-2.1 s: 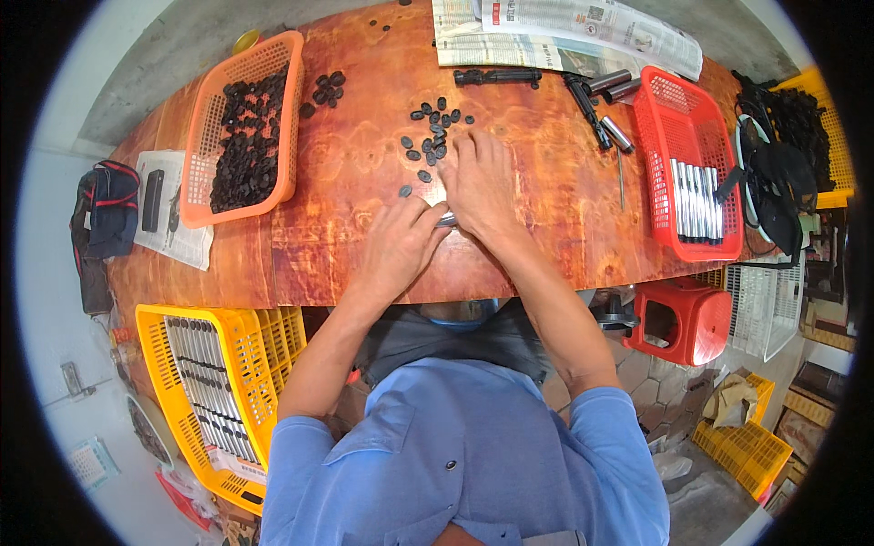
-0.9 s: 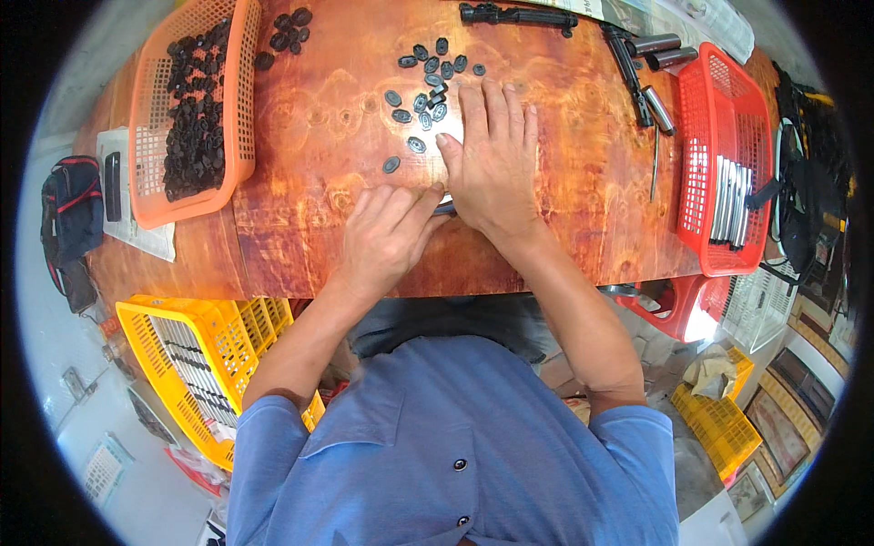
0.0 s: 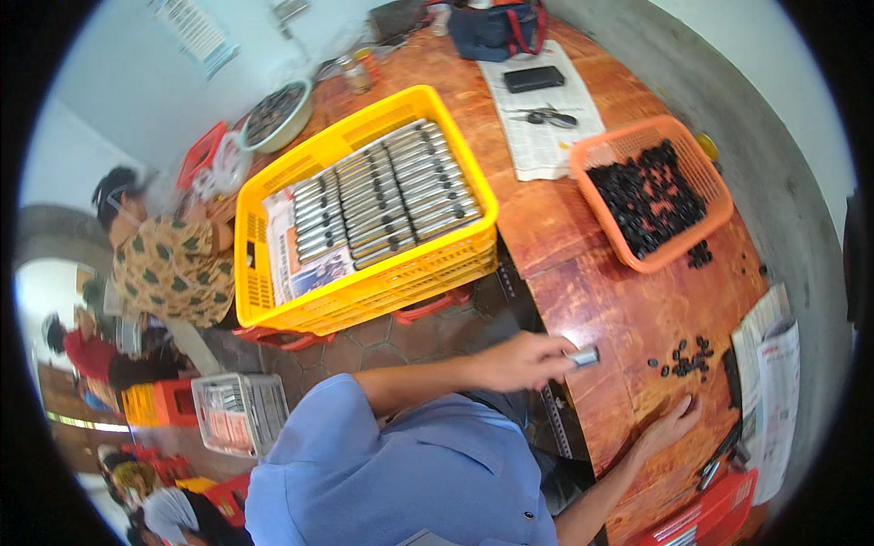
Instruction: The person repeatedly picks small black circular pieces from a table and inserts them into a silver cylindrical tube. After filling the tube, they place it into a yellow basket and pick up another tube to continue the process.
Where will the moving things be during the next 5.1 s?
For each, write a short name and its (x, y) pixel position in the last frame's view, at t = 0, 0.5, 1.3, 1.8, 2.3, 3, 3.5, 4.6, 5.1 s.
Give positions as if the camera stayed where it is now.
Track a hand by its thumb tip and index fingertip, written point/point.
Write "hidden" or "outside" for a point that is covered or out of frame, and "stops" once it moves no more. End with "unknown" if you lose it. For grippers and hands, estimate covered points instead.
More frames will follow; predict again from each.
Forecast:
silver metal tube: (568, 360) (320, 253) (324, 262) hidden hidden hidden hidden hidden hidden
silver metal tube: (682, 530) (682, 530) (682, 530) (682, 530) (682, 530) (662, 534) (662, 467) (630, 431) (637, 429)
left hand: (572, 368)/(573, 365) (324, 256)/(322, 245) (332, 260)/(324, 257) (320, 244)/(315, 237) (504, 274)/(502, 269) (598, 380)/(598, 377) unknown
right hand: (689, 398)/(698, 396) (687, 391)/(702, 392) (683, 396)/(699, 392) (669, 392)/(687, 389) (711, 489)/(718, 487) (699, 519)/(705, 519) (691, 479)/(701, 474) (670, 437)/(673, 433) (669, 436)/(670, 434)

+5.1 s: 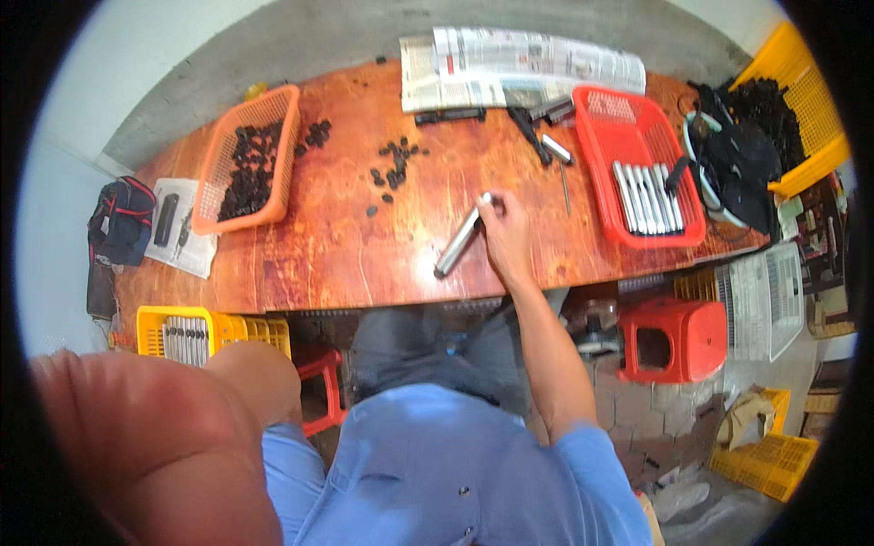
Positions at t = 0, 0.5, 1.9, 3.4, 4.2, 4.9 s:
silver metal tube: (462, 236) (454, 241) (473, 249) (362, 187) (344, 171) (371, 150)
right hand: (480, 201)/(485, 199) (475, 203)/(481, 200) (490, 205)/(492, 199) (413, 174)/(418, 163) (433, 171)/(434, 164) (423, 186)/(424, 177)

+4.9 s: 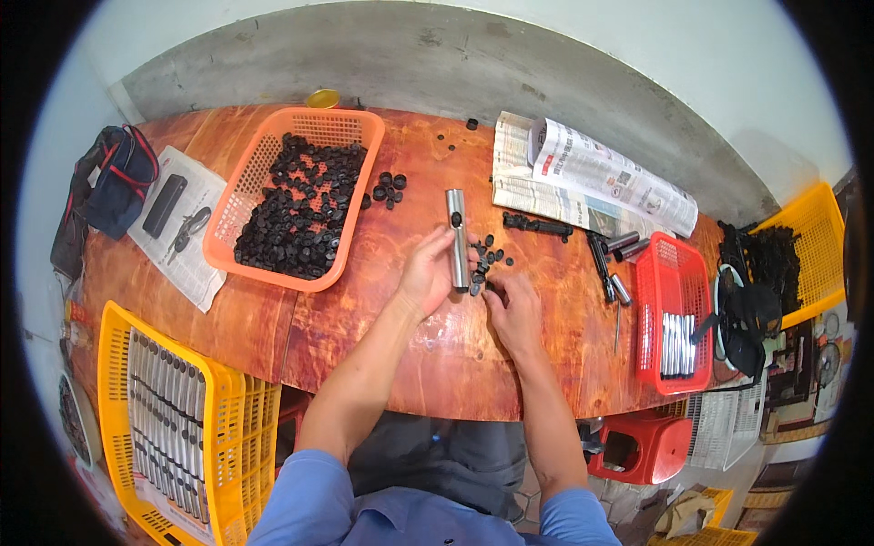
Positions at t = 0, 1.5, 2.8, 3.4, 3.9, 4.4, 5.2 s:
silver metal tube: (457, 242) (438, 231) (453, 240) (460, 247) stops
small black oval piece: hidden (519, 280) (484, 283) (483, 297) (500, 295) (494, 295) (481, 300)
left hand: (448, 229)/(463, 224) (423, 210)/(453, 210) (445, 224)/(458, 225) (452, 230)/(464, 232) stops
right hand: (490, 290)/(494, 281) (551, 236)/(557, 227) (489, 290)/(493, 277) (488, 300)/(490, 293) (504, 287)/(505, 282) (497, 298)/(501, 291) (488, 308)/(486, 294)

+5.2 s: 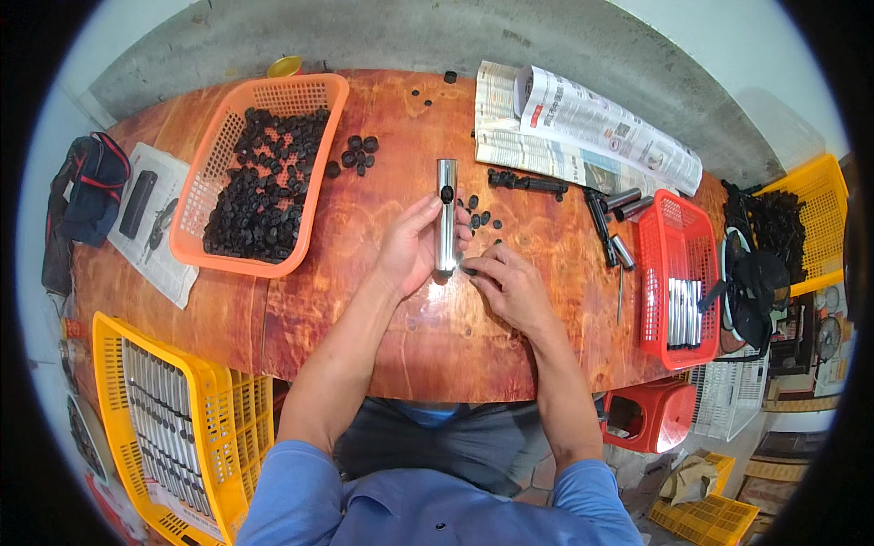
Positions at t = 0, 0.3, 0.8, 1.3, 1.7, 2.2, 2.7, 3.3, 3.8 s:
silver metal tube: (445, 216) (450, 222) (469, 241) (487, 264) (481, 265) (480, 286) (485, 274) (477, 301) (480, 313)
small black oval piece: (468, 270) (474, 273) (503, 247) (500, 246) hidden hidden hidden hidden hidden
left hand: (434, 197)/(452, 198) (441, 204)/(458, 204) (464, 222)/(481, 220) (486, 245)/(505, 240) (486, 244)/(500, 247) (491, 249)/(504, 280) (496, 248)/(502, 266) (471, 318)/(478, 294) (467, 323)/(480, 298)
right hand: (477, 278)/(474, 263) (477, 286)/(475, 269) (503, 263)/(508, 238) (505, 257)/(508, 237) (497, 260)/(502, 237) (508, 247)/(504, 231) (518, 236)/(505, 223) (499, 301)/(491, 287) (500, 318)/(498, 302)

